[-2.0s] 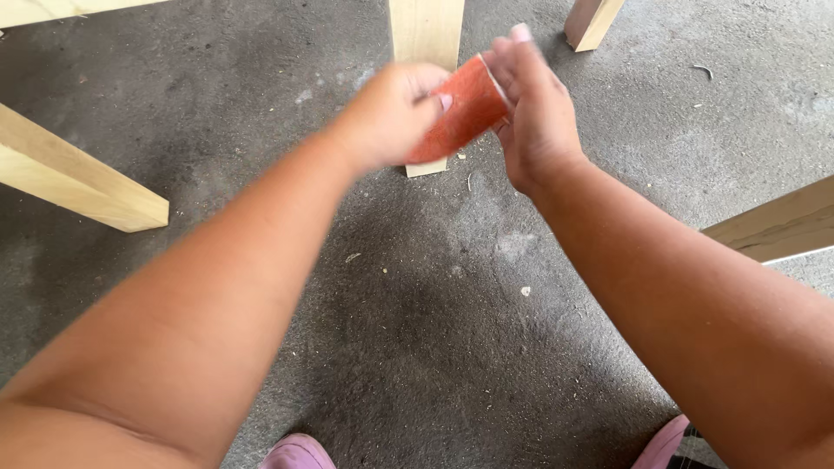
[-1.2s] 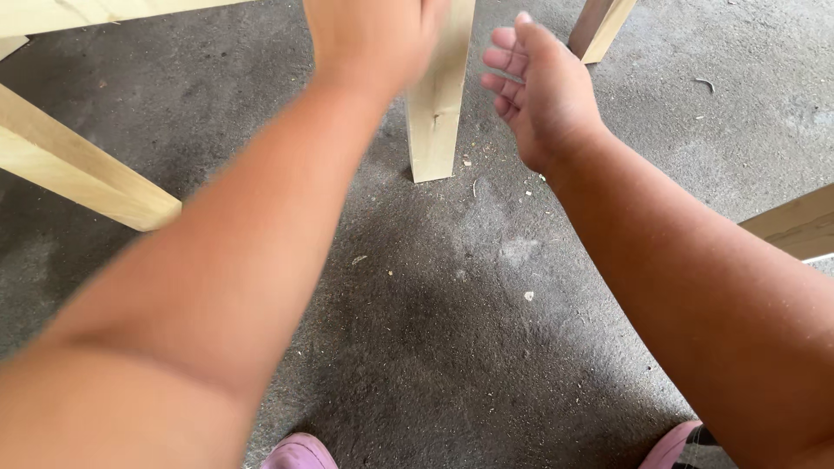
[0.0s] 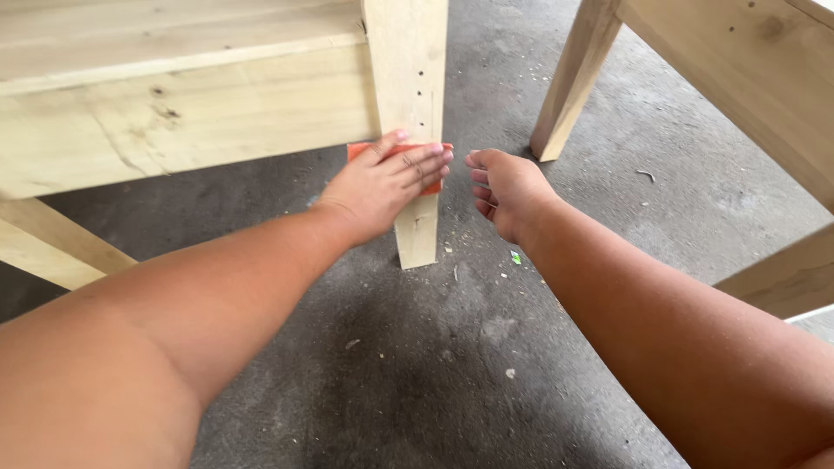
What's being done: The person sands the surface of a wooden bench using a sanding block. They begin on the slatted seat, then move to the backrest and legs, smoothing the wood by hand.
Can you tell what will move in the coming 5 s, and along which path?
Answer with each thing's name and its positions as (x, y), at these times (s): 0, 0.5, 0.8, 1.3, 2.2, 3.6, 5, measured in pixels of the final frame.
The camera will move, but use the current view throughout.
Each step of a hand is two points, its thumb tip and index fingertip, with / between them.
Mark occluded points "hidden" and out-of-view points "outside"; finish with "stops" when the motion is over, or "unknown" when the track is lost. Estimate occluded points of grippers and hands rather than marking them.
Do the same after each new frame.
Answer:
orange sandpaper sheet: (400, 168) (394, 100) (372, 205) (397, 158) (402, 167) (380, 190) (390, 235)
left hand: (398, 192)/(452, 162) (399, 130)/(442, 90) (372, 229)/(414, 202) (406, 188)/(444, 153) (405, 190)/(441, 160) (379, 225)/(410, 193) (399, 232)/(390, 215)
right hand: (476, 155)/(473, 164) (493, 163)/(485, 174) (491, 173)/(482, 186) (495, 205)/(489, 218) (496, 228)/(486, 237) (482, 239)/(473, 248) (473, 241)/(463, 252)

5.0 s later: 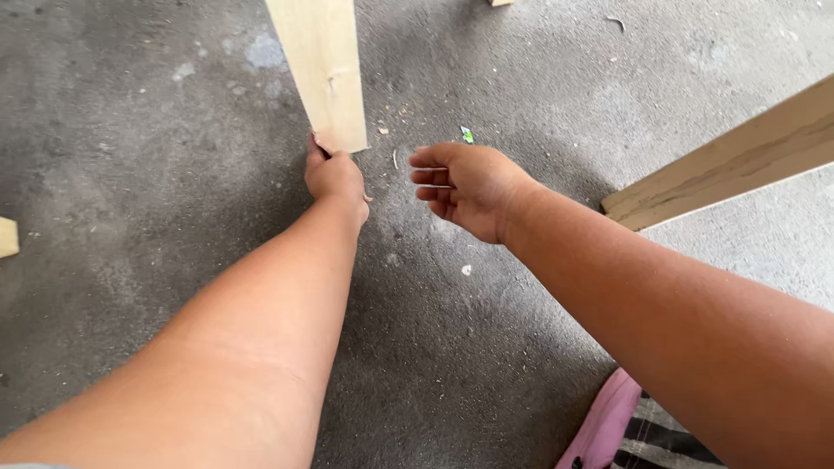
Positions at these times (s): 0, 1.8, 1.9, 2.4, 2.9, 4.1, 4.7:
orange sandpaper sheet: (321, 150) hidden (294, 51) (292, 45) (274, 78) outside outside
left hand: (332, 146)/(317, 124) outside (272, 8)/(308, 13) outside (279, 85)/(309, 80) outside outside
right hand: (426, 154)/(414, 169) (387, 129)/(386, 139) (388, 129)/(384, 136) (392, 126)/(384, 137) (374, 117)/(363, 125) (363, 70)/(353, 76) (357, 69)/(334, 81)

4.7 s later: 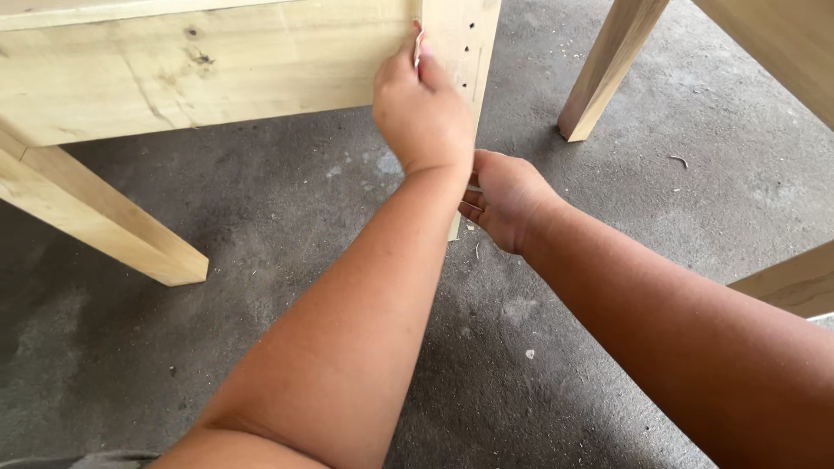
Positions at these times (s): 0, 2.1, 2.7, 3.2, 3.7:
orange sandpaper sheet: (418, 47) hidden hidden outside hidden
left hand: (420, 53)/(418, 43) outside outside outside unknown
right hand: (463, 155)/(445, 162) (486, 112)/(470, 117) (517, 6)/(466, 33) outside/(478, 37) (574, 6)/(488, 44)

